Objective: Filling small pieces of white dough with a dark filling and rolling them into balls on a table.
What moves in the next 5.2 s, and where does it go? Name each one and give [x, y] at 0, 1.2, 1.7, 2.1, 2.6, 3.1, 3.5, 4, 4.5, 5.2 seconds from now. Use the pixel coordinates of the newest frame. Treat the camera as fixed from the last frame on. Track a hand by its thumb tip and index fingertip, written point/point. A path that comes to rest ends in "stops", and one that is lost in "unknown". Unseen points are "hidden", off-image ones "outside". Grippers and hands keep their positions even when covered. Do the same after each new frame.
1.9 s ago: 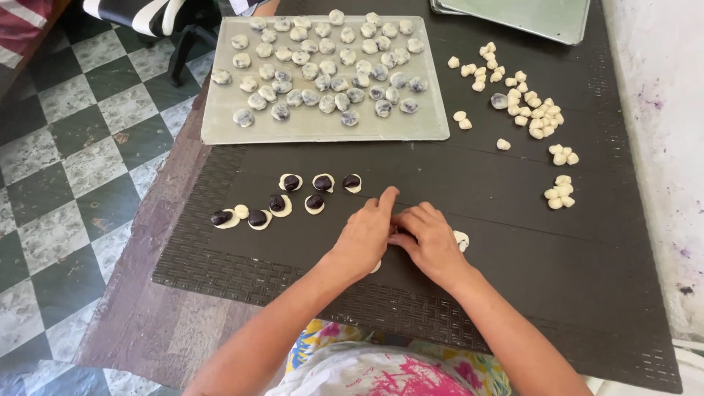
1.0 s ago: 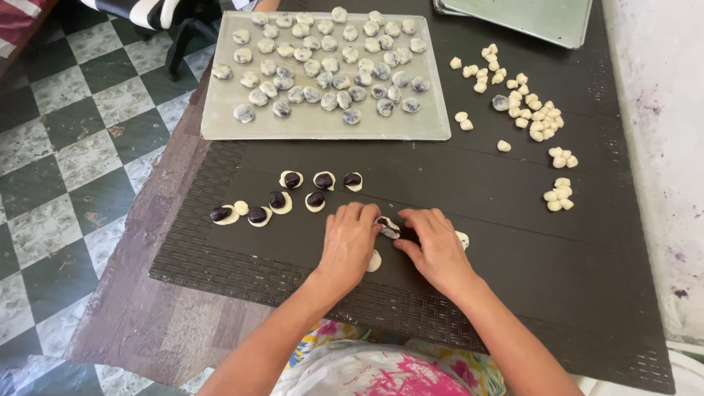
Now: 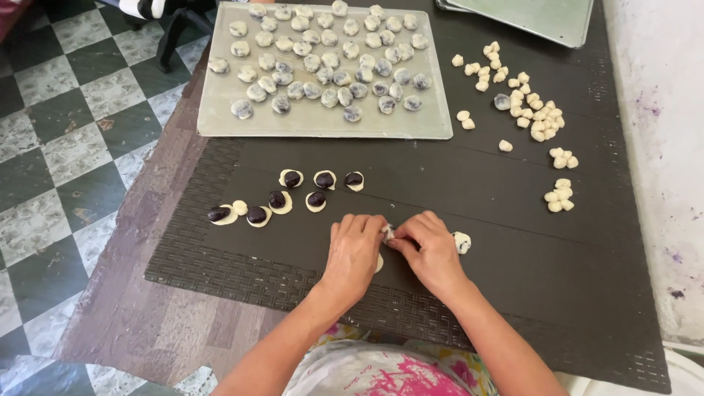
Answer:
filled dough ball: [388, 232] [421, 231] [389, 219] [382, 227] [424, 246] [439, 255] [483, 268] [491, 265] [487, 285] [481, 268]
white dough piece: [568, 205] [568, 205] [568, 205] [568, 206] [602, 255] [510, 284] stops
small white dough lump: [554, 206] [554, 206] [563, 221] [571, 235] [580, 252] [556, 243] stops
left hand: [383, 236]/[383, 227] [413, 232]/[423, 212] [374, 216]/[392, 208] [379, 231]/[390, 212] [418, 241]/[438, 234] [444, 269]/[449, 238] [483, 280]/[493, 256] [495, 276]/[509, 250] [498, 293]/[510, 272] [491, 279]/[499, 265]
right hand: [389, 240]/[396, 237] [475, 200]/[471, 192] [535, 210]/[539, 197] [579, 210]/[577, 209] [613, 259]/[617, 253] [515, 284]/[515, 281] [516, 223]/[515, 203] [527, 256]/[479, 245] [493, 276]/[493, 262] [544, 264]/[550, 255]

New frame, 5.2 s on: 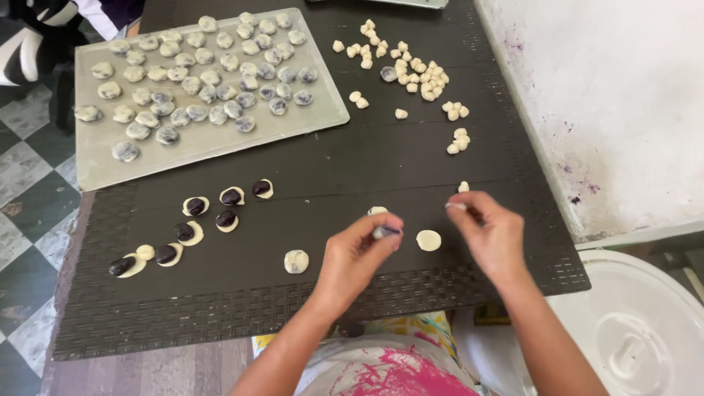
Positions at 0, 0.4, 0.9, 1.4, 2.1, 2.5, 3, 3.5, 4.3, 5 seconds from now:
filled dough ball: [384, 232] [390, 220] [408, 222] [424, 224] [439, 236] [438, 236] [437, 236] [450, 225] [442, 235] [436, 243]
scrap of dark filling and dough: [454, 206] [467, 209] stops
left hand: [396, 239]/[399, 224] [384, 212]/[400, 206] [419, 224]/[454, 225] [416, 233]/[439, 210] [440, 245]/[441, 229] [429, 241]/[434, 217] [437, 244]/[430, 242] [451, 225]/[456, 215] [434, 244]/[449, 218] [424, 241]/[432, 227]
right hand: [451, 210]/[452, 200] [473, 208]/[471, 205] [394, 246]/[386, 166] [454, 203]/[448, 187] [451, 216]/[449, 213] [431, 243]/[428, 243] [449, 240]/[443, 232] [450, 228]/[452, 226] [434, 243]/[439, 244] [442, 222]/[436, 217]

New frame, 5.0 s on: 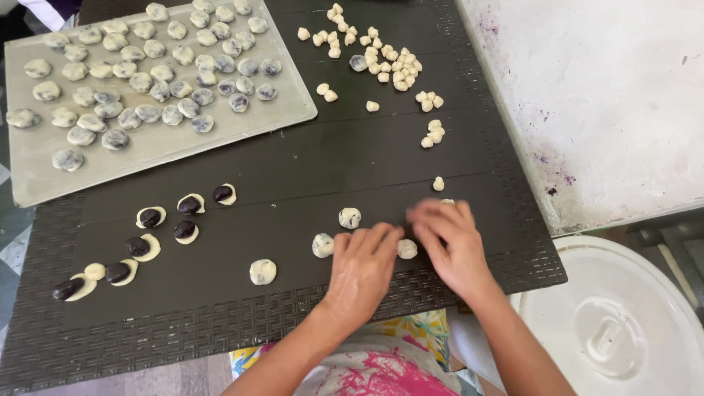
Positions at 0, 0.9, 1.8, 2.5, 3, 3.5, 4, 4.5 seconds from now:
filled dough ball: [407, 249] [403, 256] [312, 246] stops
filled dough ball: [350, 218] [363, 222] [352, 119] stops
dough piece with dark filling: [224, 194] [224, 194] [224, 194] [222, 198] [231, 186] [252, 204] [247, 212] [250, 215]
left hand: [395, 247]/[403, 232] [353, 221]/[349, 219] [220, 196]/[209, 182] [226, 206]/[212, 197] [241, 188]/[248, 189] [259, 190]/[264, 193] [239, 221]/[239, 189] [247, 217]/[248, 210]
right hand: [414, 225]/[408, 220] [404, 258]/[409, 251] [251, 163]/[242, 161] [221, 201]/[214, 190] [227, 195]/[227, 178] [244, 204]/[241, 197] [249, 211]/[249, 202] [249, 211]/[251, 208]

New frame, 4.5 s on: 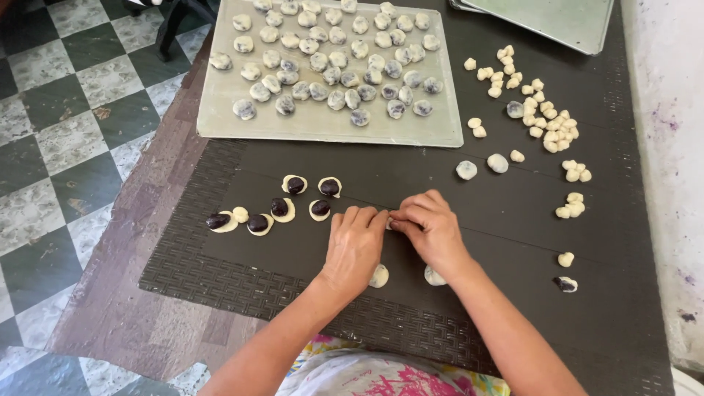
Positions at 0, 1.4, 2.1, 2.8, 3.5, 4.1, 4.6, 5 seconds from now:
dough piece with dark filling: [320, 209] [322, 227] [350, 240] [328, 253] [323, 255] stops
dough piece with dark filling: [282, 208] [282, 208] [282, 208] [282, 208] [282, 208] [285, 209] [287, 216] [294, 222]
left hand: [383, 223]/[386, 217] [315, 223]/[310, 219] [348, 224]/[355, 217] [321, 251]/[330, 229] [285, 254]/[283, 225] [284, 225]/[282, 214] [288, 227]/[278, 215] [298, 231]/[295, 227]
right hand: [389, 219]/[393, 218] [318, 235]/[315, 220] [350, 240]/[342, 232] [327, 254]/[335, 253] [295, 222]/[289, 181] [276, 204]/[274, 198] [292, 229]/[278, 200] [293, 244]/[284, 219]

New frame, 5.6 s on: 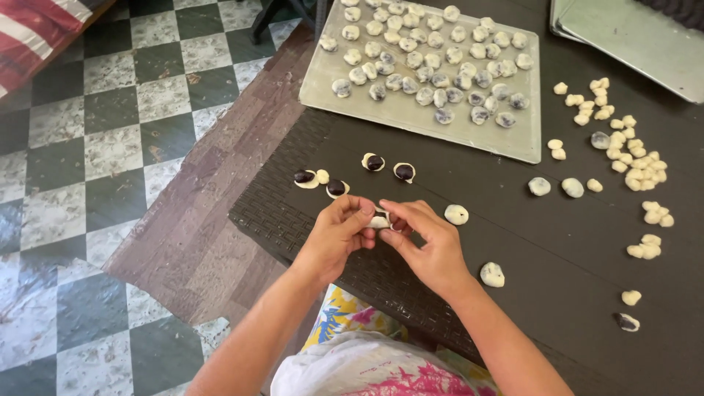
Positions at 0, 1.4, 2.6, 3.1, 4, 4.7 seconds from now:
dough piece with dark filling: [378, 219] [359, 230] stops
left hand: [372, 207]/[374, 208] [336, 224]/[339, 201] [336, 207]/[327, 187] [356, 188]/[360, 181] [345, 199]/[354, 166] [333, 191]/[339, 175]
right hand: [381, 230]/[382, 206] [352, 196]/[352, 193] [336, 205]/[331, 195] [340, 193]/[345, 189] [352, 189]/[356, 188] [348, 175]/[350, 177]

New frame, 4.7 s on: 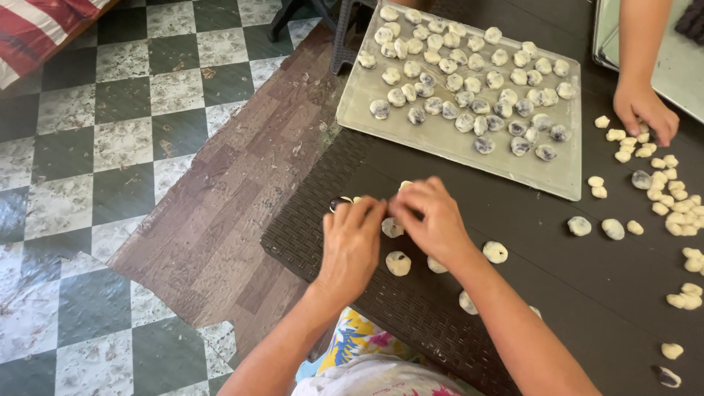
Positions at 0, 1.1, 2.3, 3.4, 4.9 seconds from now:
dough piece with dark filling: [339, 204] [344, 199] hidden [348, 216] hidden
left hand: [378, 224]/[386, 208] [345, 213]/[344, 211] [356, 201]/[363, 198] [343, 224]/[339, 204] [392, 191]/[396, 172]
right hand: [391, 206]/[393, 208] [346, 197]/[343, 190] [351, 211]/[356, 202] [352, 223]/[356, 215] [414, 159]/[413, 154]

